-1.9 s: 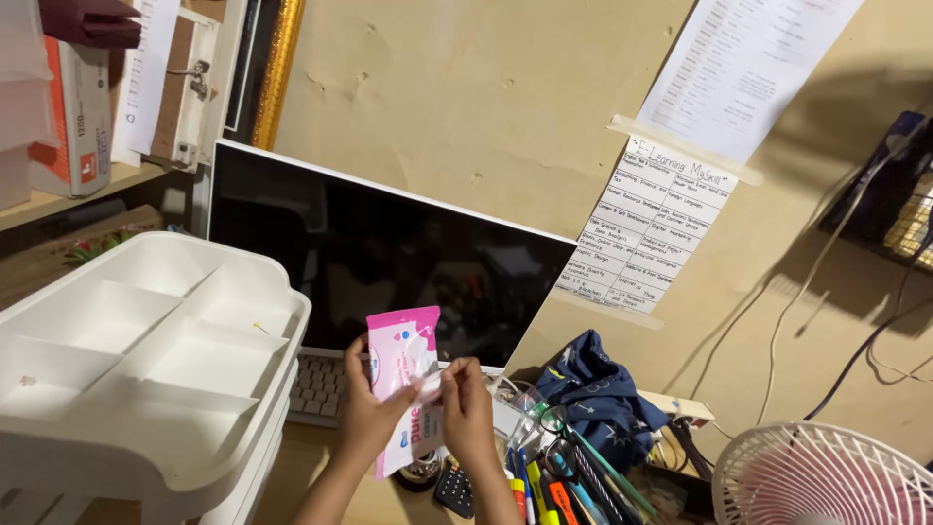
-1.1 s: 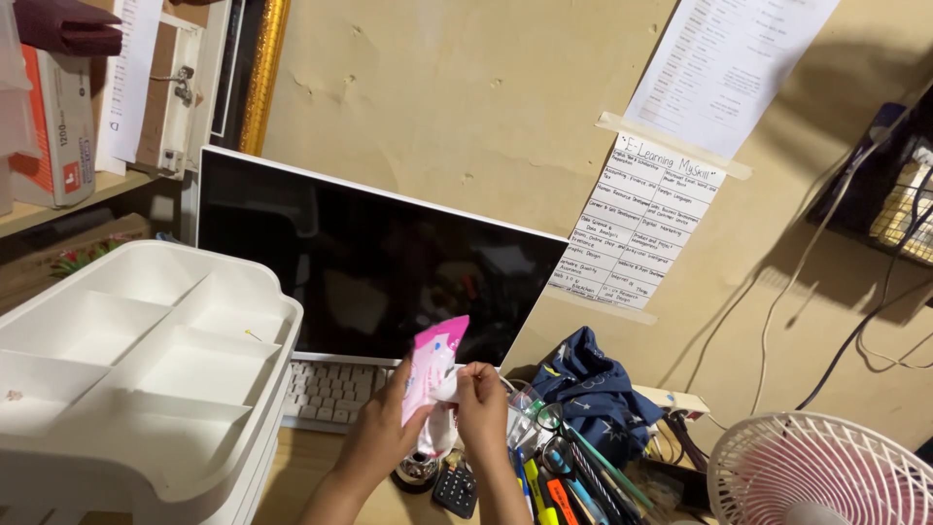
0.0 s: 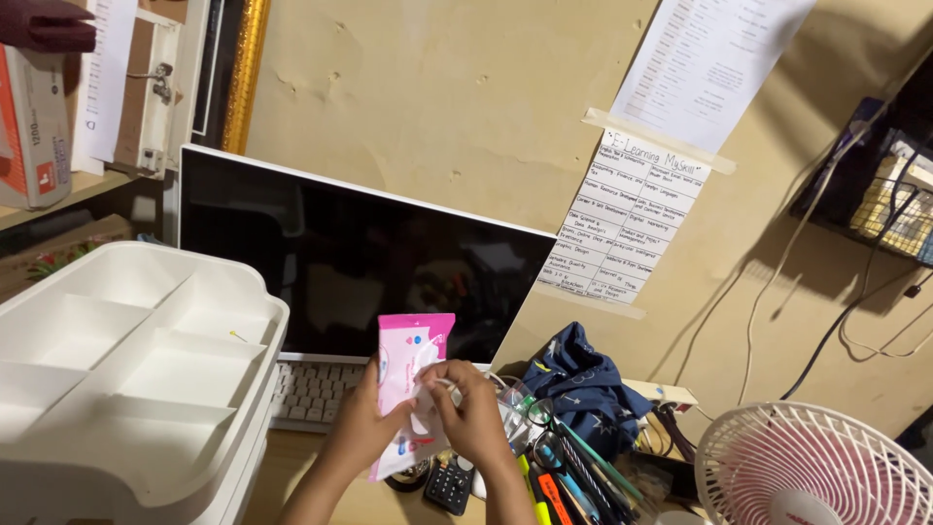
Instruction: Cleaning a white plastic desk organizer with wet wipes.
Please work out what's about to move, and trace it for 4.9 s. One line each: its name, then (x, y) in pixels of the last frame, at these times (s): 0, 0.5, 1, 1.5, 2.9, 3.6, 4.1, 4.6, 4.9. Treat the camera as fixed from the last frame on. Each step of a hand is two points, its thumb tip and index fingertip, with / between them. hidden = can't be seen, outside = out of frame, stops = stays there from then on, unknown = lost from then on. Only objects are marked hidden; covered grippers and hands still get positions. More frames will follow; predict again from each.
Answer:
pink and white wet wipes pack: (413, 386) (423, 397) (428, 391) (396, 385) (400, 523) stops
white wet wipe: (430, 385) (434, 381) (445, 396) (427, 412) (432, 405) (418, 403) (412, 406) (404, 409) (406, 412)
left hand: (413, 404)/(395, 352) (416, 410)/(399, 356) (413, 390)/(412, 394) (385, 379)/(379, 394) (421, 396)/(414, 408) (404, 387)/(407, 399) (407, 388)/(416, 381) (382, 384)/(392, 396) (399, 386)/(389, 365)
right hand: (430, 384)/(428, 379) (448, 368)/(447, 370) (468, 362)/(460, 367) (450, 372)/(444, 375) (466, 365)/(468, 375) (428, 377)/(428, 382) stops

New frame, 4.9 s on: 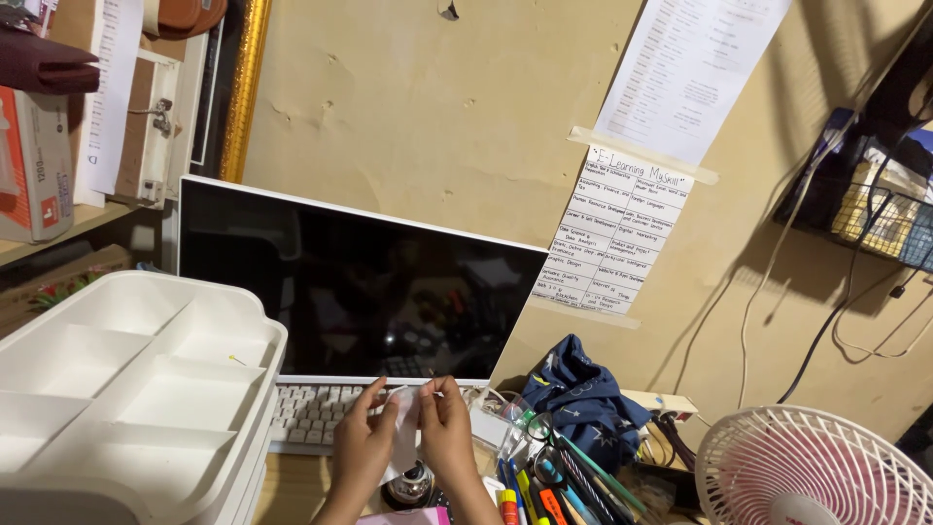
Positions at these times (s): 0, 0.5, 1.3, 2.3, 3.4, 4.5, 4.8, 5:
white wet wipe: (404, 424) (402, 427) (428, 395) (445, 458) (448, 446) (446, 443) (462, 448) (459, 441)
left hand: (395, 399)/(386, 379) (391, 407)/(397, 393) (317, 408)/(322, 391) (421, 428)/(430, 422) (420, 433)/(422, 418) (433, 433)/(424, 420) (450, 458)/(463, 439) (447, 469)/(456, 452)
right hand: (422, 388)/(421, 396) (418, 387)/(415, 397) (546, 383)/(540, 381) (468, 432)/(466, 431) (464, 442)/(463, 427) (447, 447)/(453, 439) (466, 434)/(458, 442) (471, 426)/(459, 433)

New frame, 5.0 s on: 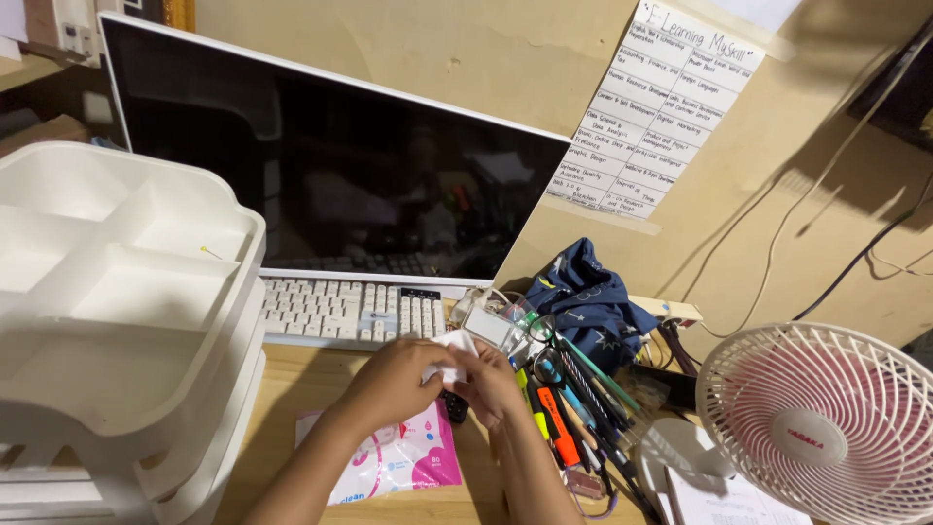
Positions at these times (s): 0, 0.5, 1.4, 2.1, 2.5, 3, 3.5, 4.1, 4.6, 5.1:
pink and white wet wipes pack: (386, 455) (381, 440) (343, 435) (345, 430) (385, 468) (390, 458) (394, 357) (347, 333) stops
white wet wipe: (453, 354) (419, 377) (476, 390) (476, 390) (452, 374) (474, 388) (493, 352) (442, 354) (375, 369) (364, 376)
left hand: (439, 382)/(449, 366) (354, 397)/(351, 396) (341, 378)/(337, 391) (339, 381)/(339, 376) (387, 450)/(364, 437) (398, 508)/(408, 432) (386, 383)/(380, 385) (434, 344)/(418, 352) (339, 328)/(374, 328) (338, 329)/(382, 328)
right hand: (466, 339)/(454, 345) (423, 367)/(418, 365) (362, 418)/(355, 412) (379, 410)/(366, 385) (439, 369)/(438, 356) (474, 369)/(482, 360) (497, 339)/(505, 343) (473, 340)/(470, 321) (427, 367)/(409, 341) (411, 356)/(378, 368)

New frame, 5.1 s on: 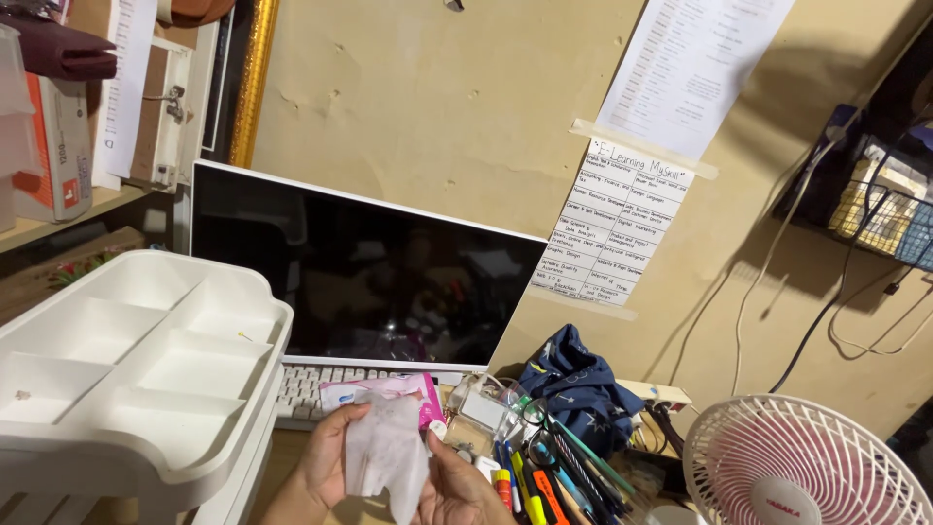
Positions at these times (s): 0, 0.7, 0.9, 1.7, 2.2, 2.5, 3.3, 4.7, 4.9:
white wet wipe: (386, 449) (421, 473) (425, 484) (429, 450) (404, 451) (413, 451) (408, 453) (399, 402) (386, 420)
white plastic desk organizer: (141, 384) (141, 384) (141, 384) (141, 384) (141, 384) (141, 384) (141, 384) (200, 454) (221, 474)
left hand: (363, 404)/(402, 403) (409, 439)/(400, 425) (418, 451)/(410, 440) (430, 443)/(412, 424) (409, 431)/(411, 424) (402, 436)/(408, 432) (372, 428)/(396, 380) (163, 320)/(177, 322) (228, 342)/(232, 348)
right hand: (429, 431)/(397, 443) (448, 430)/(457, 429) (435, 435)/(448, 437) (448, 424)/(447, 405) (417, 450)/(405, 444) (428, 444)/(425, 428) (409, 434)/(401, 426) (390, 388)/(399, 387) (381, 430)/(361, 412)

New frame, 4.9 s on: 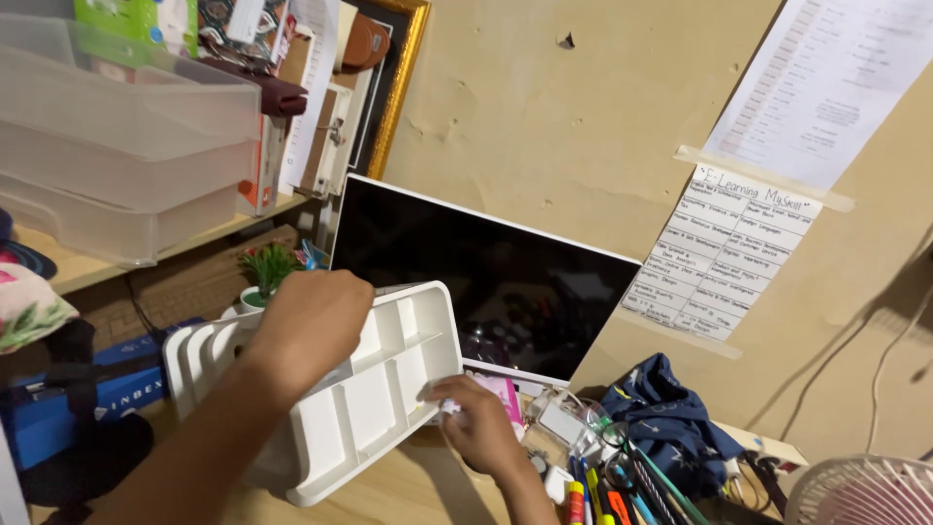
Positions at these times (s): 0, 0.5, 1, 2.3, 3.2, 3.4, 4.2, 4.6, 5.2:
white wet wipe: (450, 407) hidden hidden (450, 408) hidden hidden (455, 417) (395, 398) (369, 407)
white plastic desk organizer: (321, 394) (331, 399) (321, 395) (341, 393) (330, 386) (328, 389) (322, 411) (360, 399) (367, 401)
small maroon and white label: hidden hidden hidden (321, 419) (365, 428) (372, 430) (410, 487) stops
left hand: (342, 314)/(344, 319) (404, 337)/(406, 344) (428, 338)/(430, 341) (262, 373)/(305, 352) (371, 378)/(352, 364) (362, 379)/(342, 363) (292, 329)/(284, 340) (300, 283)/(309, 318) (335, 286)/(313, 319)
right hand: (448, 419)/(433, 397) (438, 452)/(432, 440) (544, 452)/(546, 443) (454, 377)/(446, 375) (389, 443)/(381, 420) (389, 438)/(376, 429) (445, 425)/(450, 416) (413, 413)/(397, 403) (374, 412)/(367, 397)

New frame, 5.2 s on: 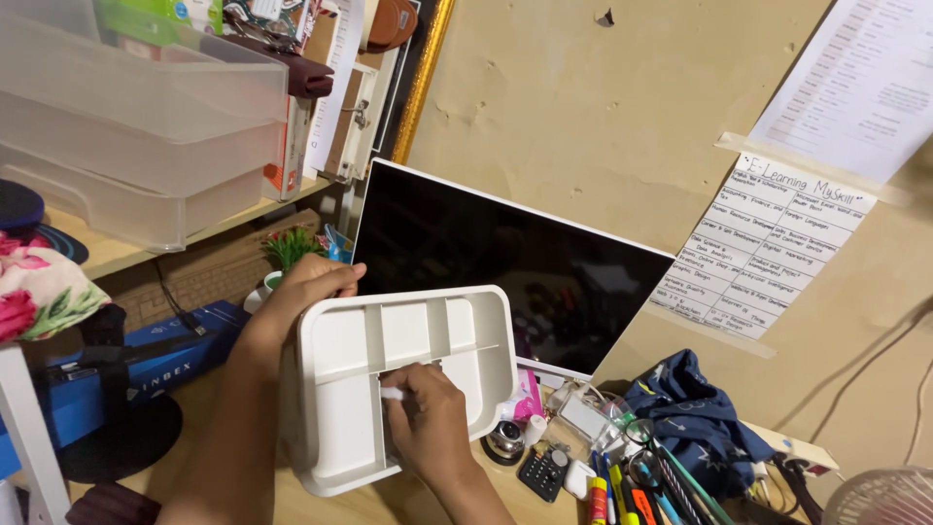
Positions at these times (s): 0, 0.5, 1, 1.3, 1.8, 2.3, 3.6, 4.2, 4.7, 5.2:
white wet wipe: (394, 392) (388, 383) (388, 379) (419, 370) (415, 375) (427, 420) (474, 407) (434, 448) (429, 454) (395, 411)
left hand: (360, 269)/(338, 303) (368, 275)/(343, 295) (370, 273)/(338, 295) (367, 277)/(334, 301) (363, 261)/(344, 276) (366, 264)/(341, 292) (371, 272)/(340, 301) (373, 275)/(341, 306) (377, 274)/(341, 304) (371, 261)/(340, 288)
right hand: (399, 397)/(392, 382) (385, 389)/(391, 380) (382, 391)/(387, 381) (421, 372)/(429, 363) (416, 374)/(417, 360) (438, 417)/(431, 407) (470, 420)/(467, 415) (445, 449)/(435, 437) (454, 462)/(443, 449) (399, 428)/(396, 407)

